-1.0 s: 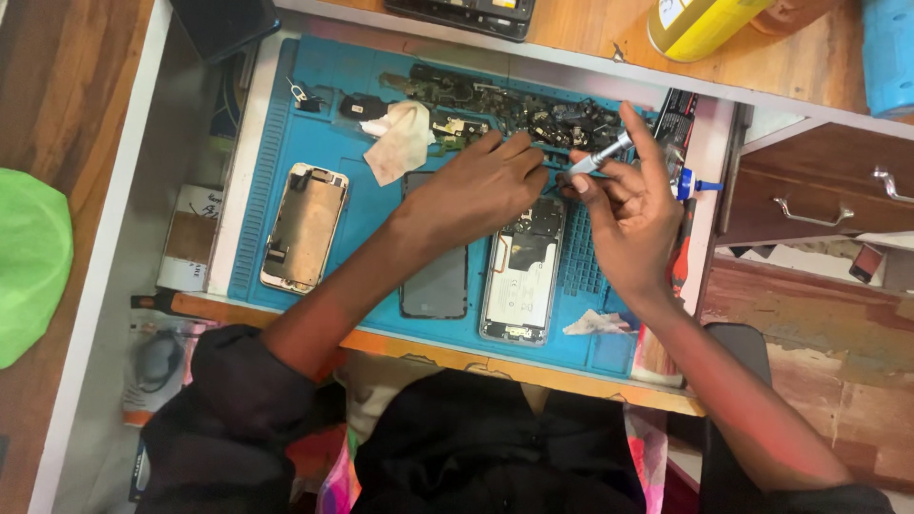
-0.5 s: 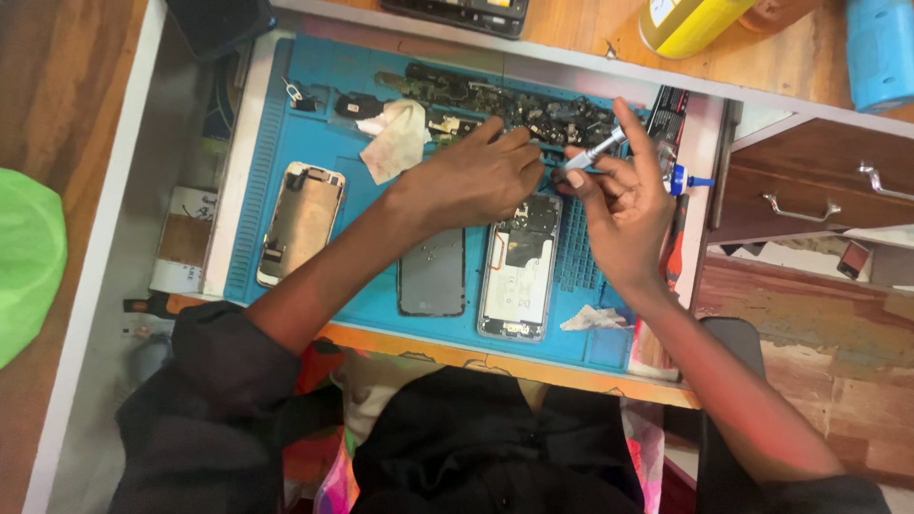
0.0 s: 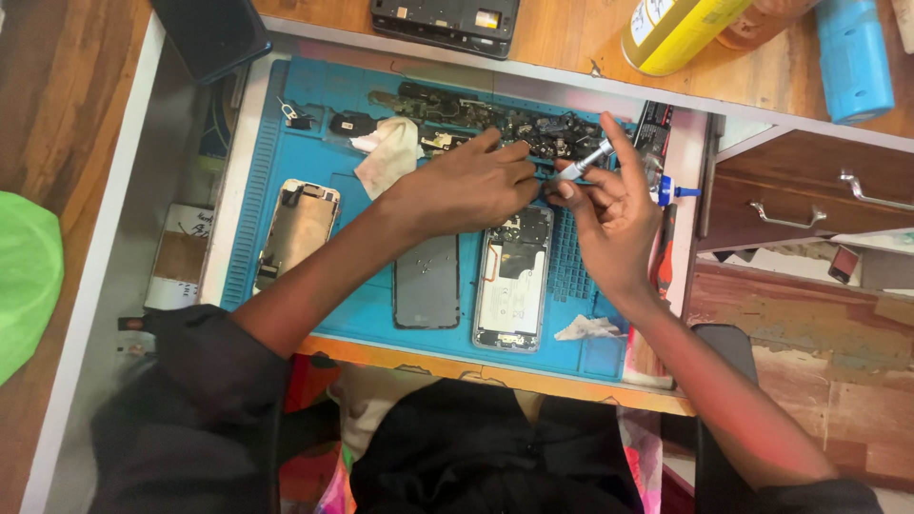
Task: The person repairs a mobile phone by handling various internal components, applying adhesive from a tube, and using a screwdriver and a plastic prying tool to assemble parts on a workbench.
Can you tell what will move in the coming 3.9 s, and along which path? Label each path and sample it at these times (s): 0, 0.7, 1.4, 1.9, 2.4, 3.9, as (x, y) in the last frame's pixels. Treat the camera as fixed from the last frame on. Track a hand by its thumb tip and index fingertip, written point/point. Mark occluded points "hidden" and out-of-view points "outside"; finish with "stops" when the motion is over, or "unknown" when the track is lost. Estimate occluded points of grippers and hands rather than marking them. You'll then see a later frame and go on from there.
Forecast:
silver precision screwdriver: (583, 163) (592, 195) (572, 227) (566, 236) (560, 244) (553, 236)
left hand: (512, 200)/(509, 194) (506, 200)/(510, 192) (506, 200)/(514, 189) (503, 201)/(507, 190) (444, 209)/(453, 195) (496, 343)/(483, 264)
right hand: (563, 184)/(611, 118) (583, 199)/(587, 156) (561, 229)/(575, 190) (522, 253)/(548, 216) (537, 232)/(542, 203) (547, 215)/(554, 205)

